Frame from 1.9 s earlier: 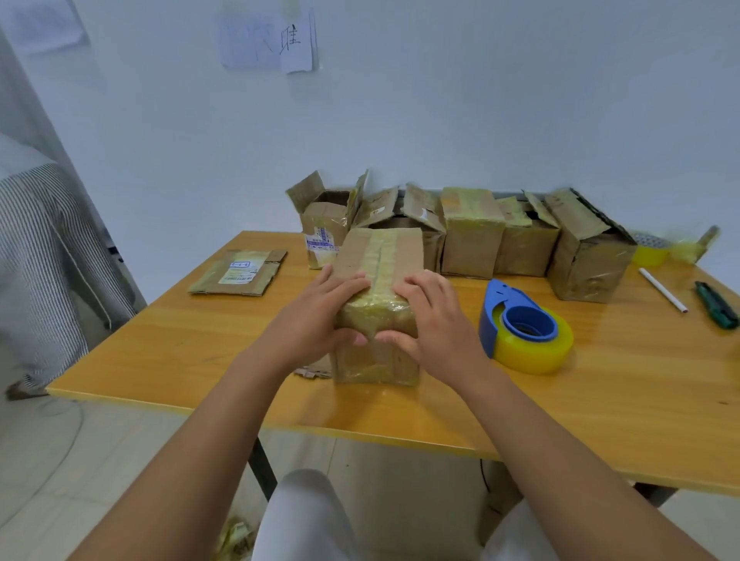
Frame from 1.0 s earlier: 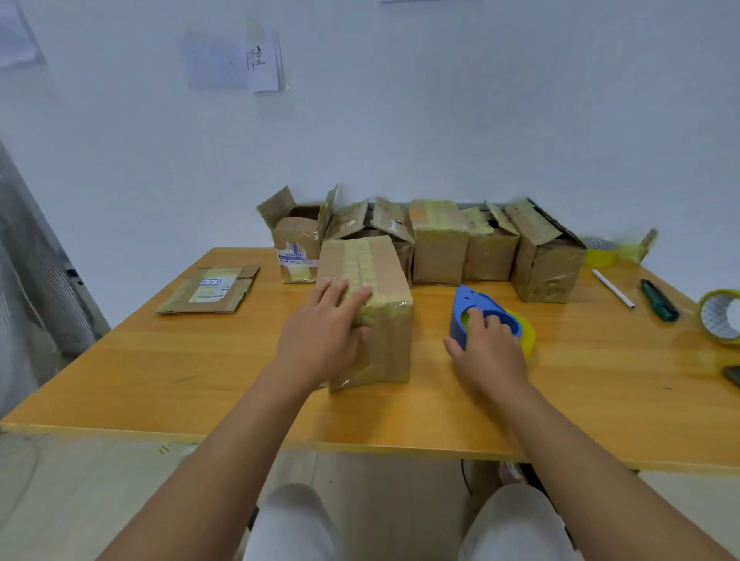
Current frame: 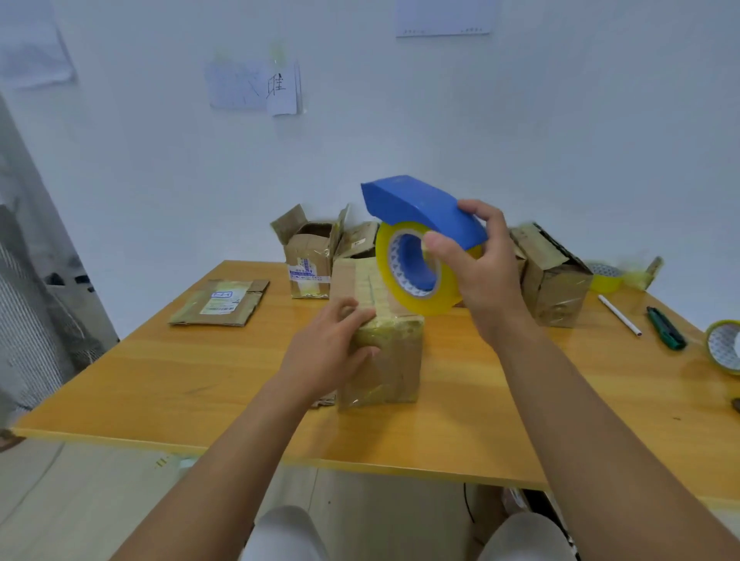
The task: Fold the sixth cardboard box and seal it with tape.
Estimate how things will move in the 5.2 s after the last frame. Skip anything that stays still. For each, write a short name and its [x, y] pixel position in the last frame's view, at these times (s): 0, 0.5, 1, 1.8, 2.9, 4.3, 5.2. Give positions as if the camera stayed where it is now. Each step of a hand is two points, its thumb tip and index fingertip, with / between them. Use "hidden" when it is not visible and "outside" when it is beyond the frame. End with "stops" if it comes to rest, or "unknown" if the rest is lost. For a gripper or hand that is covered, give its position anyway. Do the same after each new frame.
taped brown cardboard box: [379, 330] [378, 338] [374, 334] [374, 334] [374, 334] [360, 333] [364, 330]
blue tape dispenser with yellow tape roll: [423, 243] [394, 266] [394, 267] [431, 263] [466, 300] [445, 324] [468, 331]
left hand: [379, 348]/[374, 308] [356, 299]/[361, 305] [340, 263]/[350, 272] [321, 269]/[325, 274] [327, 311]/[322, 332] [325, 340]/[322, 312] [373, 343]/[357, 325]
right hand: [432, 233]/[456, 204] [428, 249]/[419, 221] [435, 245]/[419, 225] [449, 228]/[437, 212] [465, 269]/[456, 251] [450, 295]/[443, 273] [475, 304]/[467, 286]

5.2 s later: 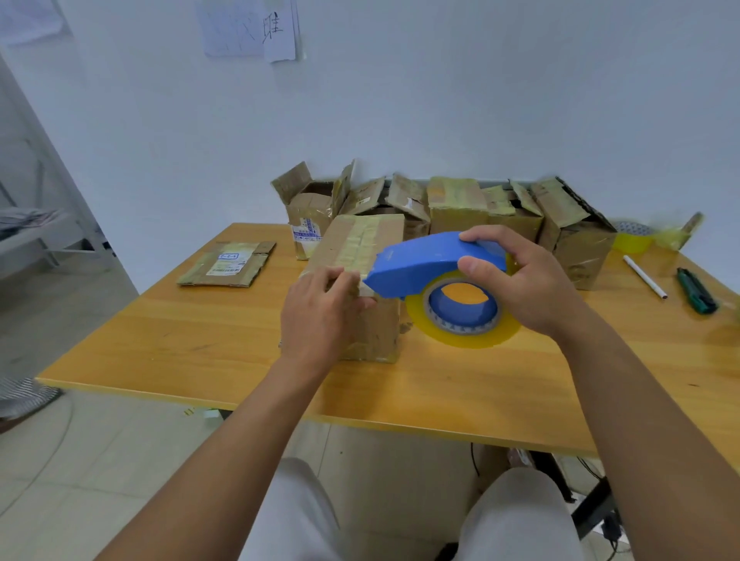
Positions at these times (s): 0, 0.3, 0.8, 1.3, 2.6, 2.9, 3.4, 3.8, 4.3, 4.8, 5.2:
blue tape dispenser with yellow tape roll: [452, 287] [490, 309] [487, 308] [480, 307] [458, 307] stops
left hand: [366, 303]/[350, 284] [365, 304]/[350, 285] [363, 303]/[350, 284] [399, 311]/[377, 277] [384, 276]/[379, 271] [388, 286]/[374, 278] [385, 285]/[370, 274] [368, 289]/[370, 272] [362, 289]/[371, 274] [352, 289]/[349, 271] [343, 295]/[340, 275]
right hand: [466, 259]/[460, 240] [510, 279]/[508, 264] [492, 290]/[485, 269] [488, 279]/[495, 269] [465, 311]/[488, 296] stops

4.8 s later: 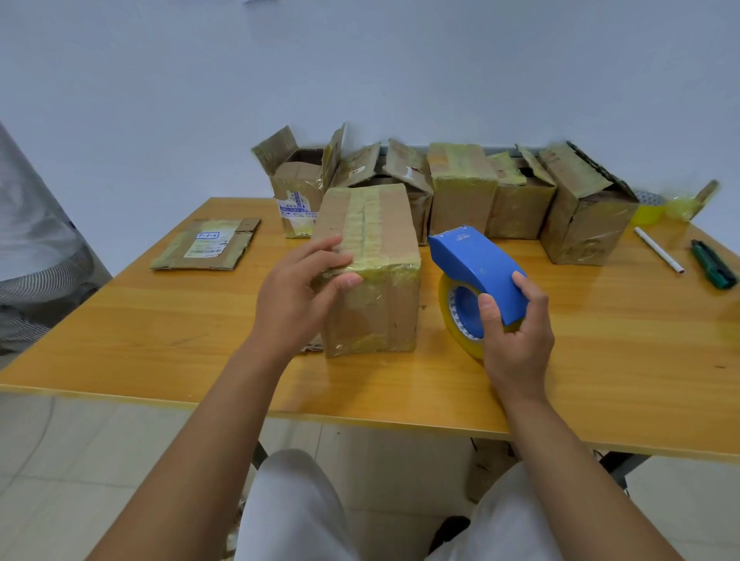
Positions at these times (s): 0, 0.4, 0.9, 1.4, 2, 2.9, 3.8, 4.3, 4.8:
taped brown cardboard box: [370, 270] [366, 269] [367, 270] [359, 278] [357, 279] [359, 280] [361, 281] [359, 280] [365, 271]
blue tape dispenser with yellow tape roll: [476, 290] [475, 290] [470, 164] [374, 190] [377, 188] [377, 189] [381, 189] [371, 190] [503, 160]
left hand: [357, 274]/[351, 253] [346, 281]/[341, 257] [331, 274]/[338, 254] [330, 275]/[335, 262] [321, 277]/[326, 255] [352, 317]/[306, 276] [330, 309]/[308, 271] [331, 296]/[319, 275] [458, 255]/[399, 210]
right hand: [489, 298]/[513, 276] [488, 296]/[513, 273] [511, 167]/[535, 152] [400, 181]/[423, 159] [406, 168]/[420, 154] [409, 168]/[421, 157] [417, 169]/[429, 160] [400, 166]/[415, 156] [560, 133]/[574, 120]

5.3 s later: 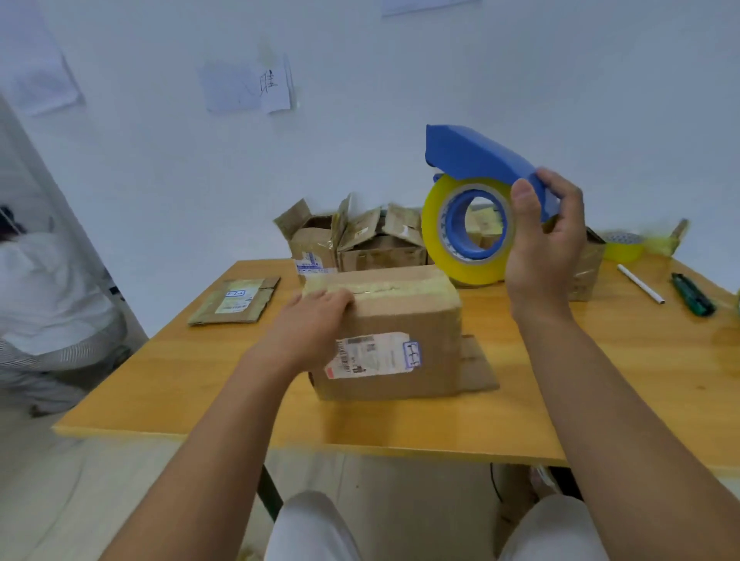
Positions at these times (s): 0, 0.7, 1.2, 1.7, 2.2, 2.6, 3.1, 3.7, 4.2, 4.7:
taped brown cardboard box: [384, 333] [373, 324] [357, 317] [353, 320] [353, 320] [353, 320] [353, 320] [353, 320] [353, 320] [354, 312]
blue tape dispenser with yellow tape roll: [480, 207] [451, 234] [402, 265] [401, 276] [406, 283] [403, 293] [430, 291] [425, 275] [420, 278] [419, 281]
left hand: [331, 329]/[353, 302] [372, 325]/[368, 301] [342, 322]/[341, 286] [325, 243]/[348, 276] [322, 258]/[354, 277] [339, 282]/[346, 291] [295, 281]/[300, 292] [302, 285]/[296, 281] [303, 291]/[298, 293] [349, 314]/[338, 296]
right hand: [527, 185]/[535, 174] [487, 213]/[495, 200] [430, 245]/[436, 224] [441, 239]/[431, 228] [444, 244]/[432, 237] [434, 258]/[428, 242] [441, 262]/[436, 242] [430, 250]/[418, 234] [424, 251]/[412, 237] [426, 255]/[416, 240]

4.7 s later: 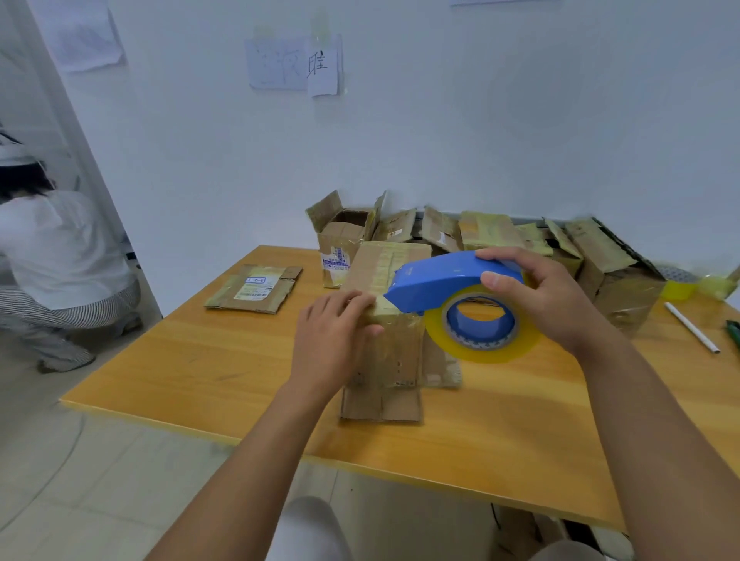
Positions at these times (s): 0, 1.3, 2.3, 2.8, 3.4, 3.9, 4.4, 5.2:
taped brown cardboard box: [385, 323] [384, 313] [380, 304] [376, 304] stops
blue tape dispenser with yellow tape roll: [471, 303] [500, 331] [486, 301] [431, 231] [400, 238] [492, 252] [537, 343] [526, 354]
left hand: [382, 326]/[370, 303] [377, 322]/[380, 299] [413, 301]/[388, 309] [413, 309]/[386, 309] [401, 305]/[390, 302] [406, 306]/[390, 307] [386, 308]/[390, 304] [357, 307]/[363, 291]
right hand: [485, 276]/[472, 257] [498, 314]/[494, 293] [499, 281]/[510, 266] [453, 216]/[466, 201] [418, 226]/[428, 207] [511, 241]/[527, 222] [492, 350]/[503, 312] [391, 308]/[389, 293]

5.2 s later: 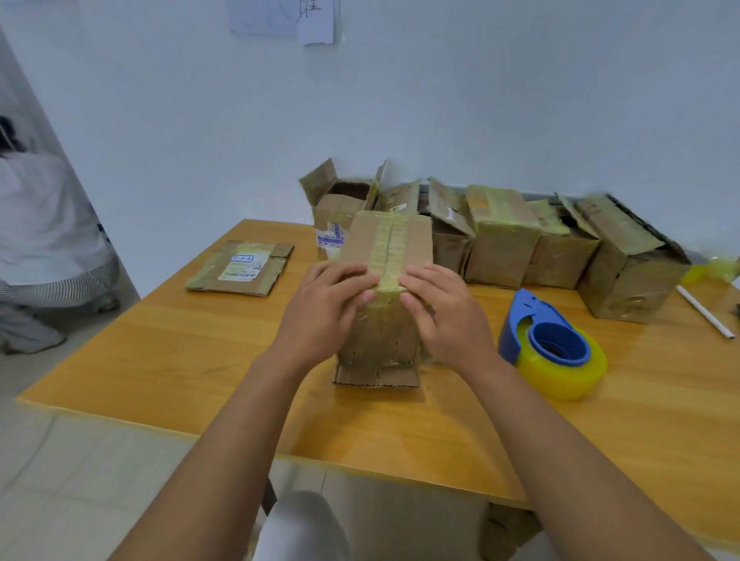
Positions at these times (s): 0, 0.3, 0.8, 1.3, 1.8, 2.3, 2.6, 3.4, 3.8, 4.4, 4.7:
left hand: [367, 292]/[374, 274] [370, 298]/[368, 274] [358, 294]/[357, 282] [351, 298]/[346, 282] [334, 302]/[323, 282] [325, 297]/[328, 296] [349, 307]/[329, 279] [352, 297]/[337, 279] [370, 297]/[368, 290] [392, 300]/[390, 289] [398, 297]/[395, 280]
right hand: [406, 295]/[402, 277] [395, 299]/[396, 279] [387, 304]/[388, 280] [381, 294]/[385, 280] [361, 302]/[353, 281] [360, 300]/[353, 283] [359, 299]/[352, 282] [386, 294]/[390, 271] [411, 299]/[405, 277] [422, 292]/[408, 273] [429, 294]/[413, 272]

